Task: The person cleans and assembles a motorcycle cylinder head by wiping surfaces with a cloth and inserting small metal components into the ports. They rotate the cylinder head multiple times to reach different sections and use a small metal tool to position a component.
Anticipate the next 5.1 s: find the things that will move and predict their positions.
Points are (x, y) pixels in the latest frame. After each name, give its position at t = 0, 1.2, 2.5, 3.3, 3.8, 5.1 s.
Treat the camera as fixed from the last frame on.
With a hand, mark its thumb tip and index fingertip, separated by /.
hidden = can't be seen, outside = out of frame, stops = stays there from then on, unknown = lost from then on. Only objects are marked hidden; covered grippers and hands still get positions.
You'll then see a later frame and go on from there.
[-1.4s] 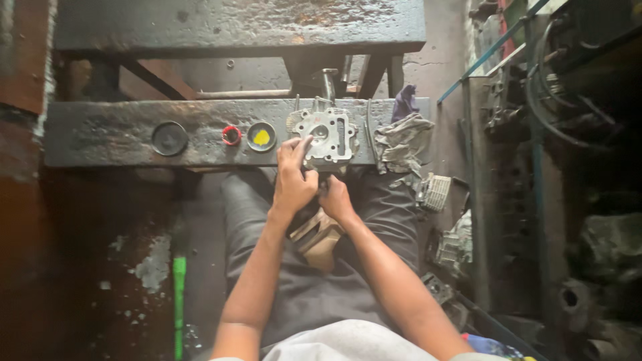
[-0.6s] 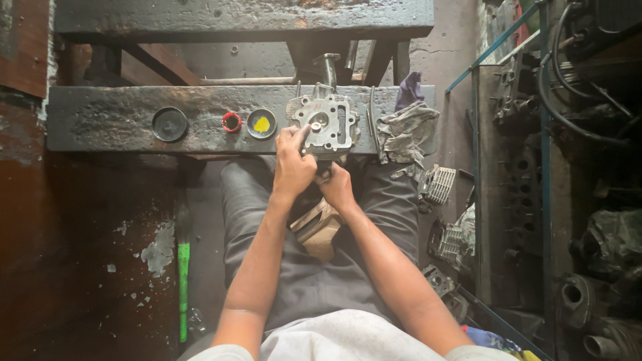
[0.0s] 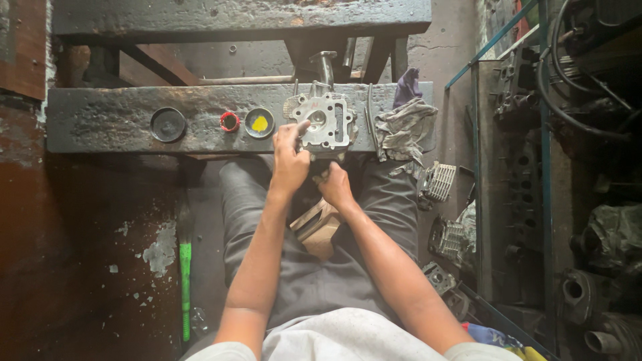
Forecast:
left hand: (302, 153)/(307, 124) (319, 152)/(299, 115) (315, 178)/(309, 172) (321, 175)/(312, 173) (323, 173)/(323, 171) (307, 170)/(322, 176)
right hand: (316, 179)/(327, 175) (317, 176)/(317, 168) (321, 182)/(325, 178) (324, 187)/(324, 183) (333, 170)/(330, 167) (326, 163)/(325, 161)

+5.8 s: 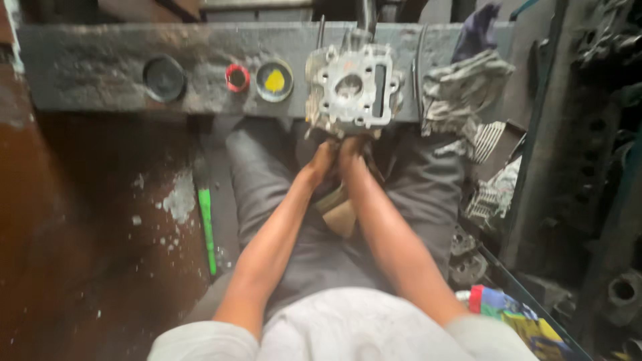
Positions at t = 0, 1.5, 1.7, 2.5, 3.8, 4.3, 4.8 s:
left hand: (329, 140)/(341, 139) (330, 154)/(343, 151) (334, 135)/(346, 138) (289, 120)/(272, 92) (294, 114)/(281, 83) (323, 155)/(327, 112) (334, 155)/(337, 108)
right hand: (346, 138)/(346, 134) (352, 129)/(353, 125) (346, 141)/(346, 136) (359, 149)/(357, 142) (349, 153)/(349, 143) (341, 157)/(349, 149) (346, 159)/(350, 151)

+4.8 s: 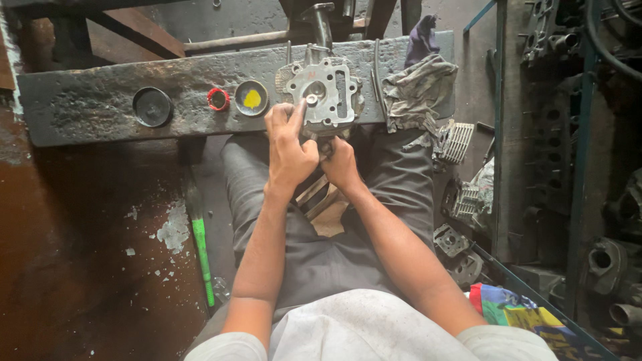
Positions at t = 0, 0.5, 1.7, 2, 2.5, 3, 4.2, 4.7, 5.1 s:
left hand: (305, 143)/(302, 101) (304, 141)/(302, 101) (306, 142)/(303, 101) (308, 139)/(295, 88) (422, 107)/(414, 85) (408, 160)/(389, 133) (317, 146)/(312, 143) (314, 134)/(324, 135) (309, 141)/(326, 144)
right hand: (322, 153)/(324, 145) (320, 152)/(327, 149) (320, 150)/(326, 146) (325, 150)/(323, 140) (316, 153)/(325, 150) (323, 155)/(324, 147) (321, 168)/(327, 160) (312, 149)/(315, 146) (311, 152)/(314, 150)

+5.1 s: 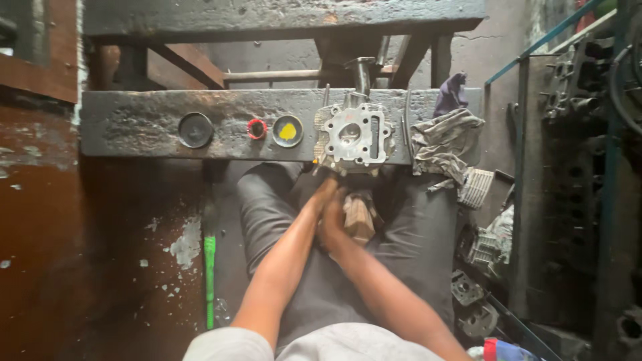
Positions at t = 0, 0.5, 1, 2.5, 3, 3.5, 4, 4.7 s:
left hand: (335, 178)/(350, 182) (338, 180)/(350, 182) (338, 188)/(349, 188) (342, 166)/(352, 175) (340, 178)/(349, 186) (338, 173)/(346, 177) (342, 174)/(347, 174) (296, 159)/(283, 138)
right hand: (334, 188)/(337, 186) (341, 188)/(343, 186) (352, 175)/(354, 175) (343, 181)/(344, 180) (337, 191)/(338, 189) (339, 188)/(340, 187) (337, 186)/(338, 185) (366, 189)/(362, 187)

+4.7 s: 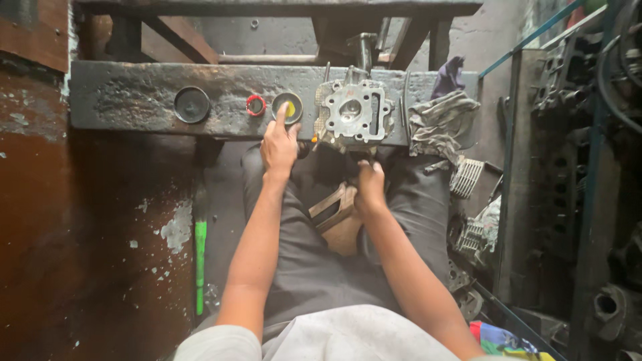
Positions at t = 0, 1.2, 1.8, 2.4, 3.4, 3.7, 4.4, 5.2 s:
left hand: (297, 127)/(285, 105) (299, 125)/(287, 103) (330, 153)/(336, 116) (333, 152)/(339, 114) (343, 136)/(336, 107) (341, 136)/(332, 109) (336, 151)/(340, 114) (338, 150)/(341, 113)
right hand: (364, 161)/(360, 160) (349, 170)/(348, 164) (344, 166)/(351, 161) (347, 167)/(349, 158) (342, 167)/(346, 160) (346, 171)/(350, 164) (341, 167)/(349, 159) (342, 167)/(343, 163)

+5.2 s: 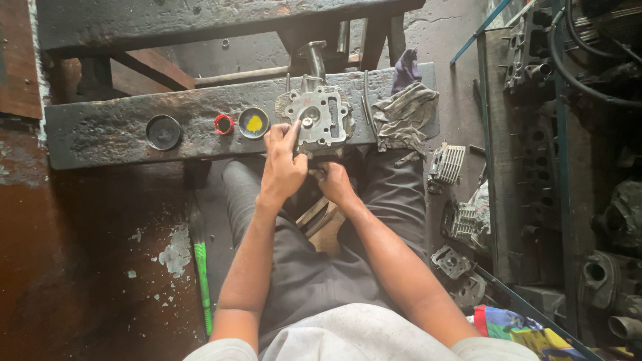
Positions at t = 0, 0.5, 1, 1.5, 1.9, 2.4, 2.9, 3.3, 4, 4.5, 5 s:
small metal engine valve: (307, 122) (311, 122) (303, 123) (311, 123) (313, 120) (316, 115) (316, 120) stops
left hand: (300, 156)/(298, 121) (321, 140)/(305, 104) (398, 122)/(397, 118) (341, 222)/(331, 211) (315, 166)/(310, 160) (318, 167)/(307, 166) (323, 173)/(314, 170) (327, 169)/(322, 166) (328, 159)/(329, 159) (325, 155)/(329, 155) (319, 152)/(326, 152)
right hand: (316, 171)/(317, 167) (317, 172)/(319, 162) (313, 182)/(316, 176) (320, 171)/(322, 167) (313, 184)/(313, 175) (318, 182)/(322, 175) (331, 167)/(331, 160) (314, 166)/(316, 160) (324, 163)/(331, 157) (315, 172)/(322, 164) (316, 165)/(326, 158)

